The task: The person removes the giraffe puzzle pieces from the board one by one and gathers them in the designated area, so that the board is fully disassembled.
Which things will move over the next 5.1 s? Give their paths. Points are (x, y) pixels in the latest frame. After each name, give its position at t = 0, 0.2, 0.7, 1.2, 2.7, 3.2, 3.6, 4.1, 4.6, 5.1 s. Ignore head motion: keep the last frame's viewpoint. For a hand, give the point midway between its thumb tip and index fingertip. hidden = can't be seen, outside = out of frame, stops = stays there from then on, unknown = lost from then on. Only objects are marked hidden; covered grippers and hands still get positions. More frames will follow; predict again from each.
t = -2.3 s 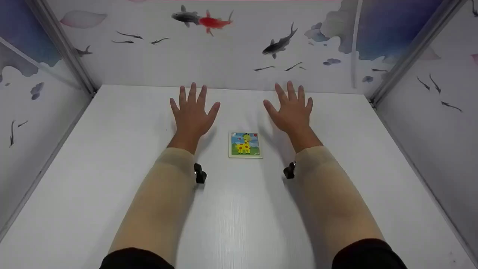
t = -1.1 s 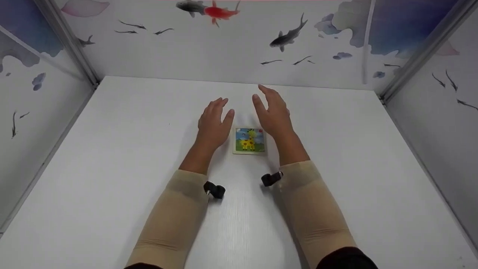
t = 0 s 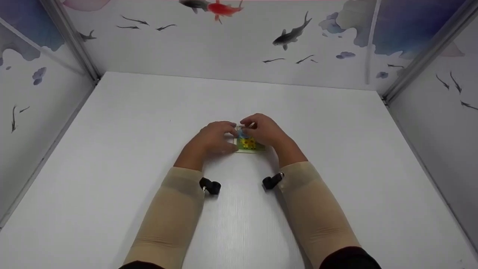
blue and white sky corner puzzle piece: (242, 132) (242, 131) (242, 132) (242, 130) (281, 125) stops
right hand: (246, 129) (245, 132) (244, 133) (247, 131) (289, 118) (286, 118) (260, 122) (250, 130) (248, 134) (249, 135)

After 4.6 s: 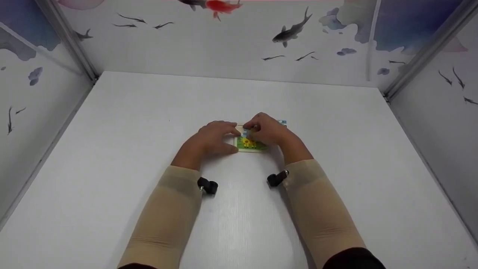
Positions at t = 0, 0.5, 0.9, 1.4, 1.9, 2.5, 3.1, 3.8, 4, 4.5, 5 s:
giraffe head puzzle piece: (249, 130) (249, 130) (248, 130) (249, 129) (251, 124) (280, 119) (299, 125) stops
right hand: (249, 133) (249, 134) (251, 131) (251, 132) (256, 124) (285, 113) (307, 118) (297, 117) (283, 118) (266, 123) (262, 131)

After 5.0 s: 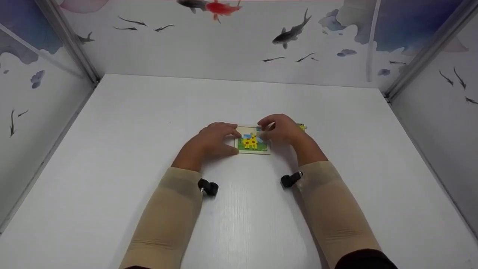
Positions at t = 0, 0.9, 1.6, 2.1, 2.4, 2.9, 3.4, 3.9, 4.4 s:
blue corner puzzle piece with red mark: (261, 131) (261, 130) (296, 117) (318, 120) (318, 125) stops
right hand: (262, 132) (264, 130) (300, 114) (321, 117) (323, 120) (323, 120) (299, 115) (265, 122) (249, 130)

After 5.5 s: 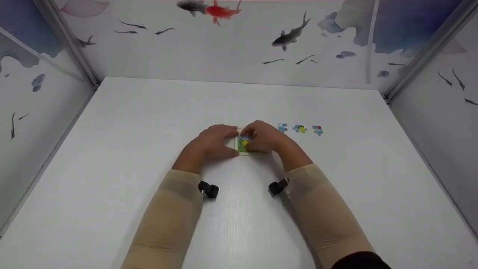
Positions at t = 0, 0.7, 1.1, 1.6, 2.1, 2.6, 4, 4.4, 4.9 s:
blue, green and yellow edge puzzle piece: (243, 140) (243, 140) (243, 140) (243, 140) (243, 140) (243, 140) (244, 139) (247, 136) (275, 126)
right hand: (247, 142) (248, 141) (247, 141) (247, 136) (248, 136) (249, 136) (248, 137) (251, 133) (280, 125)

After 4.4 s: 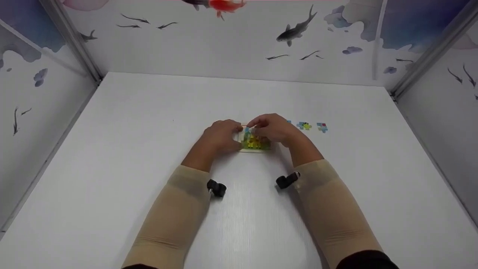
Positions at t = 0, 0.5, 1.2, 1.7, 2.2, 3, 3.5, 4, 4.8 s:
blue, green and yellow edge puzzle piece: (251, 133) (279, 122) (290, 138) stops
right hand: (255, 130) (284, 121) (297, 133) (293, 131) (266, 130) (259, 137) (258, 137) (260, 136) (262, 135)

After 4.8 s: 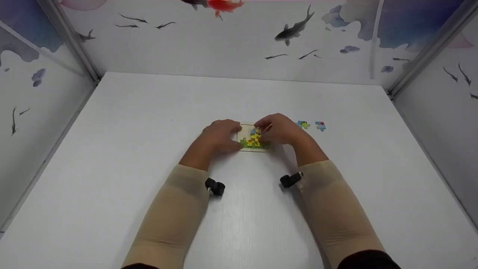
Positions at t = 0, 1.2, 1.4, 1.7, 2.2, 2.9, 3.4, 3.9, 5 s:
yellow giraffe body puzzle piece: (255, 134) (306, 138) stops
light blue and green edge puzzle piece: (264, 137) (264, 137) (264, 137) (264, 137) (264, 137) (264, 137) (262, 137) (263, 136) (303, 123)
right hand: (261, 134) (309, 138) (309, 138) (309, 137) (289, 132) (267, 137) (266, 139) (266, 139) (303, 126)

